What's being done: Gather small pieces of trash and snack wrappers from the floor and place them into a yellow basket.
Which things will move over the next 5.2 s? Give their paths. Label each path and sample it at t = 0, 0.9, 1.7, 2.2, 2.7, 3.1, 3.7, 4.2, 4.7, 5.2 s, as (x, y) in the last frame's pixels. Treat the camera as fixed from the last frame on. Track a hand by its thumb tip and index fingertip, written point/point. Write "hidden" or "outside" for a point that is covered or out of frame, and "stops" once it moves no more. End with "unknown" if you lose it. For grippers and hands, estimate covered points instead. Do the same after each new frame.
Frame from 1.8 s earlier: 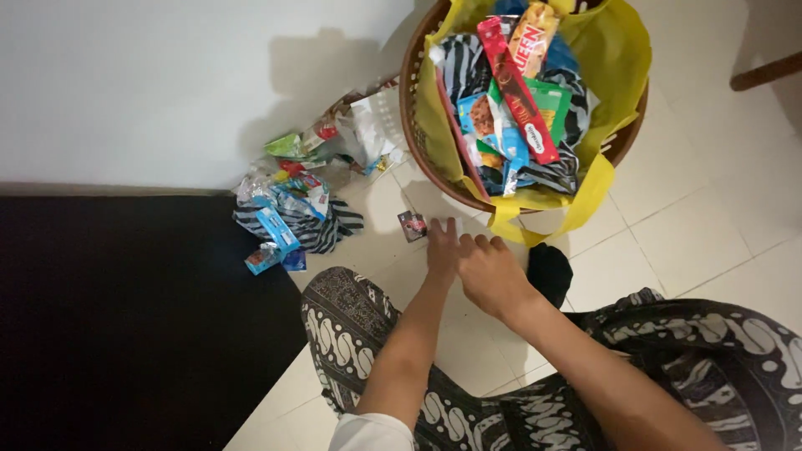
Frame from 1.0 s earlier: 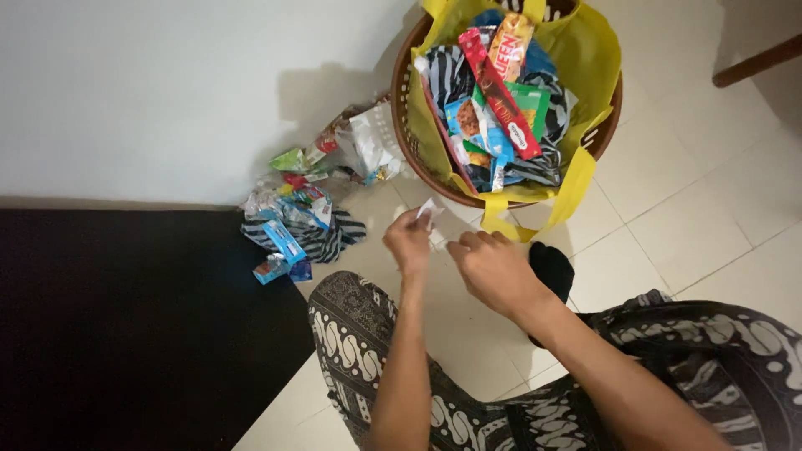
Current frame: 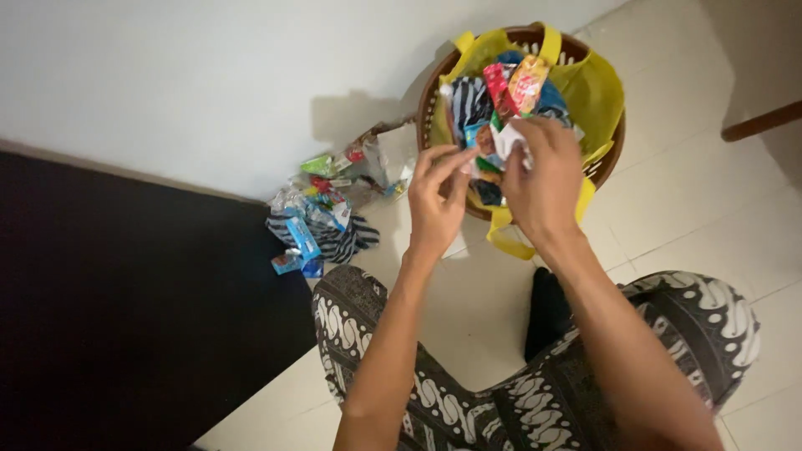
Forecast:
small white paper scrap: (511, 142) (547, 129) stops
small black and red sachet: (420, 233) (420, 234) (445, 168) (527, 139) (562, 122) stops
light blue snack box: (302, 237) (302, 237) (302, 237) (302, 237) (302, 237) (302, 237) (310, 229) (397, 208) (513, 143) (537, 140)
brown basket with yellow bag liner: (521, 121) (521, 121) (521, 121) (521, 121) (521, 121) (521, 121) (521, 121) (521, 121) (537, 137) (580, 122)
left hand: (464, 169)/(471, 153) (417, 240)/(410, 238) (429, 185)/(424, 175) (512, 153)/(510, 137) (458, 184)/(457, 165) (304, 269)/(292, 258) (319, 248)/(319, 243) (379, 224)/(377, 200) (465, 172)/(424, 152) (517, 189)/(490, 168)
right hand: (511, 153)/(508, 128) (422, 240)/(430, 234) (449, 193)/(462, 173) (534, 146)/(555, 132) (506, 178)/(517, 160) (334, 254)/(327, 245) (318, 248)/(323, 244) (398, 233)/(410, 207) (520, 172)/(534, 149) (606, 184)/(611, 164)

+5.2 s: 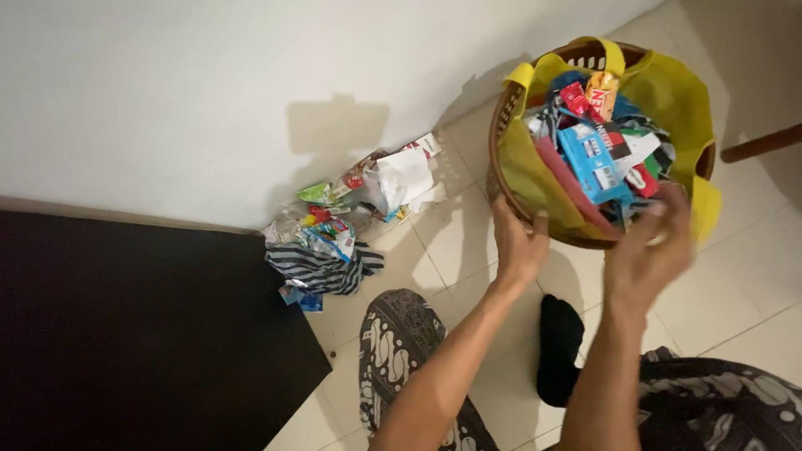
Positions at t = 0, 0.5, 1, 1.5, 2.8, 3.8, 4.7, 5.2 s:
brown basket with yellow bag liner: (601, 144) (617, 177) stops
white paper sheet: (403, 177) (403, 177) (381, 197) (384, 196) (642, 162) (617, 171) stops
red and white snack packet: (425, 147) (425, 147) (425, 147) (425, 147) hidden (424, 167) (596, 174) (664, 144)
left hand: (537, 214)/(506, 191) (389, 214)/(379, 201) (381, 219)/(361, 209) (374, 215)/(358, 201) (596, 142)/(591, 122) (409, 176)/(404, 172) (581, 165)/(580, 129) (520, 153)/(522, 138)
right hand: (643, 212)/(647, 190) (416, 190)/(413, 179) (404, 212)/(413, 194) (391, 207)/(397, 206) (671, 224)/(703, 204) (412, 180)/(425, 155) (583, 228)/(633, 187) (617, 254)/(632, 232)

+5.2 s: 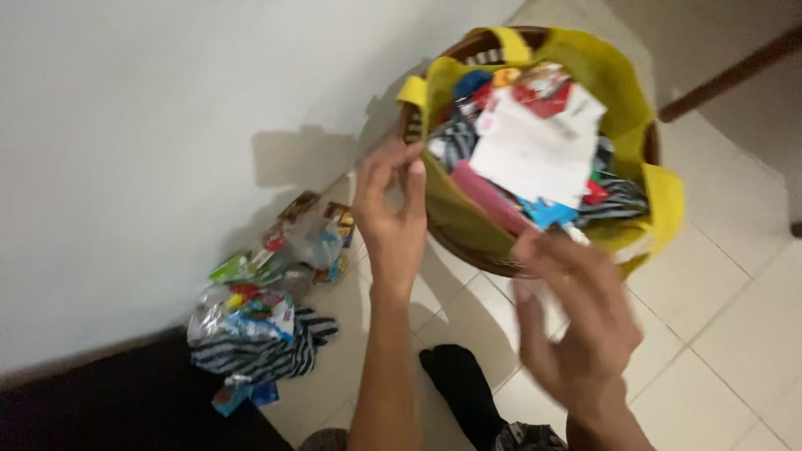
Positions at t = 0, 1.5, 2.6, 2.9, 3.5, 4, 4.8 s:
brown basket with yellow bag liner: (536, 150) (536, 150) (503, 181) (508, 188) (556, 160) (567, 179) (567, 179)
translucent white plastic bag: (312, 238) (345, 240) (482, 188) (469, 201) (513, 157) (543, 149) (543, 149)
crumpled white tissue: (383, 255) (383, 255) (383, 255) (383, 255) (383, 255) (383, 255) (362, 271)
left hand: (417, 165)/(416, 149) (338, 273)/(330, 249) (438, 255)/(397, 234) (463, 259)/(446, 268) (487, 230)/(475, 232) (355, 265)/(353, 250) (367, 281)/(370, 275)
right hand: (530, 258)/(537, 233) (350, 292)/(337, 244) (473, 258)/(467, 207) (466, 254)/(463, 204) (514, 203)/(504, 153) (449, 369)/(414, 350) (380, 285)/(371, 269)

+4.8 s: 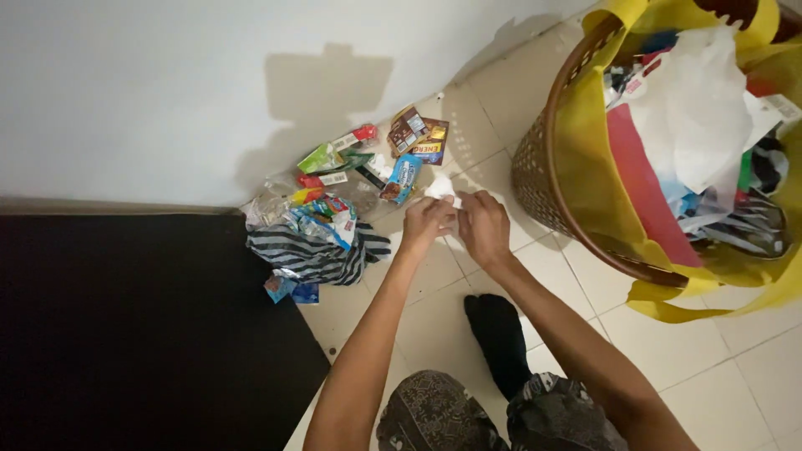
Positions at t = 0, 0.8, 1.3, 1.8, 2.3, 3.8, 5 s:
crumpled white tissue: (441, 192) outside (790, 219) stops
tiny clear plastic scrap: (493, 212) (493, 212) (471, 200) (455, 191) (503, 218) hidden hidden
brown snack wrapper: (407, 130) (407, 130) (407, 130) (407, 130) (407, 130) (415, 135) outside
brown and yellow Energen sachet: (430, 142) (430, 142) (430, 142) (430, 142) (430, 142) (444, 136) (543, 216)
blue cookie wrapper: (401, 179) (401, 179) (401, 179) (401, 179) (401, 179) (426, 170) hidden
left hand: (444, 203)/(446, 198) outside (650, 237)/(673, 207) (451, 222)/(461, 209) (500, 226)/(502, 207) (422, 185)/(408, 149) (797, 316)/outside
right hand: (463, 211)/(459, 193) outside outside (456, 224)/(456, 190) (510, 239)/(515, 224) (443, 153)/(443, 140) outside

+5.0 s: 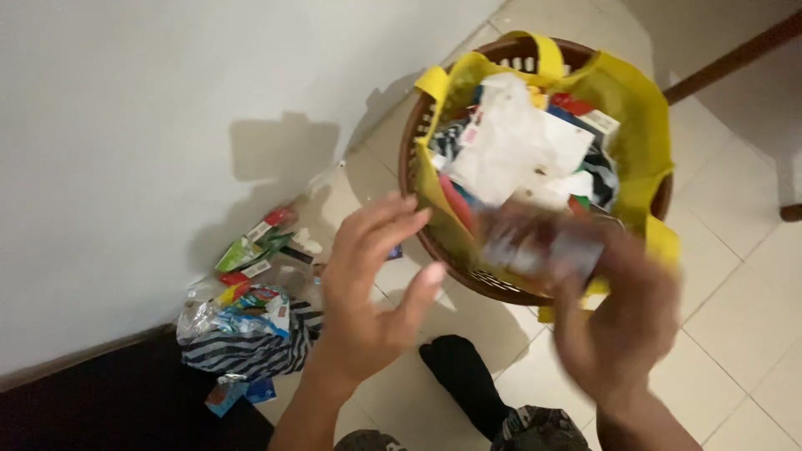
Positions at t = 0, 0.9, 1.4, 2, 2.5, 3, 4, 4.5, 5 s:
brown snack wrapper: (536, 243) (558, 180) stops
brown and yellow Energen sachet: (393, 251) (393, 251) (357, 241) (355, 267) (566, 146) (586, 104) stops
blue cookie wrapper: hidden (335, 273) (335, 273) (335, 273) (335, 273) (335, 273) (373, 258) (579, 130) hidden
left hand: (436, 268)/(419, 217) (321, 234)/(322, 215) (353, 273)/(350, 254) (314, 254)/(331, 236) (569, 198)/(566, 168) (316, 246)/(317, 235) (349, 256)/(343, 245) (534, 196)/(539, 168) (307, 263)/(304, 251)
right hand: (558, 261)/(600, 240) (393, 315)/(374, 290) (363, 248)/(372, 233) (389, 294)/(386, 267) (595, 168)/(635, 134) (395, 292)/(382, 279) (416, 288)/(413, 273) (577, 190)/(591, 150) (384, 297)/(367, 285)

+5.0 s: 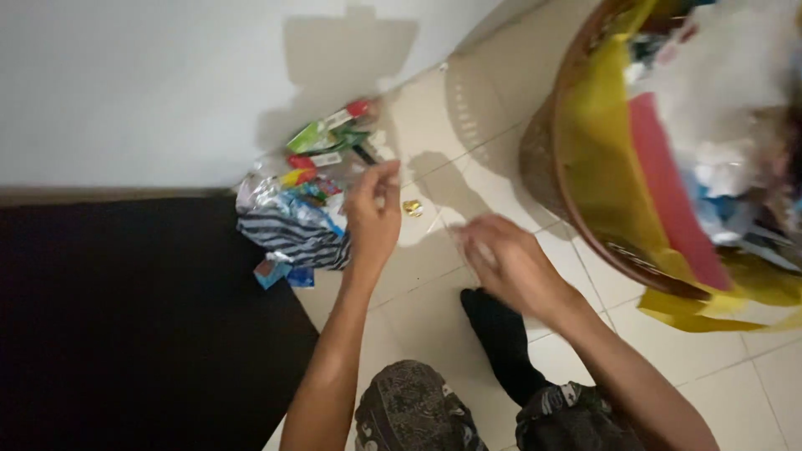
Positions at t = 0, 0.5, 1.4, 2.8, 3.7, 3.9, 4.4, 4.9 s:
brown basket with yellow bag liner: (689, 150) (689, 150) (689, 150) (689, 150) (689, 150) (689, 150) (636, 101) (643, 145)
small gold foil wrapper: (412, 208) (406, 207) outside hidden outside outside outside hidden
red and clear wrapper with barcode: (348, 114) (348, 114) (348, 114) (364, 136) (535, 166) (750, 125) (598, 164) (571, 185)
left hand: (396, 181)/(396, 166) (405, 220)/(405, 201) outside (379, 175)/(369, 156) (506, 235)/(489, 153) (624, 206)/(596, 134) (555, 225)/(540, 182) (580, 248)/(558, 222)
right hand: (470, 250)/(457, 230) (411, 216)/(406, 196) outside (372, 141)/(369, 109) (577, 239)/(621, 194) outside (641, 218)/(620, 181) (613, 233)/(601, 222)

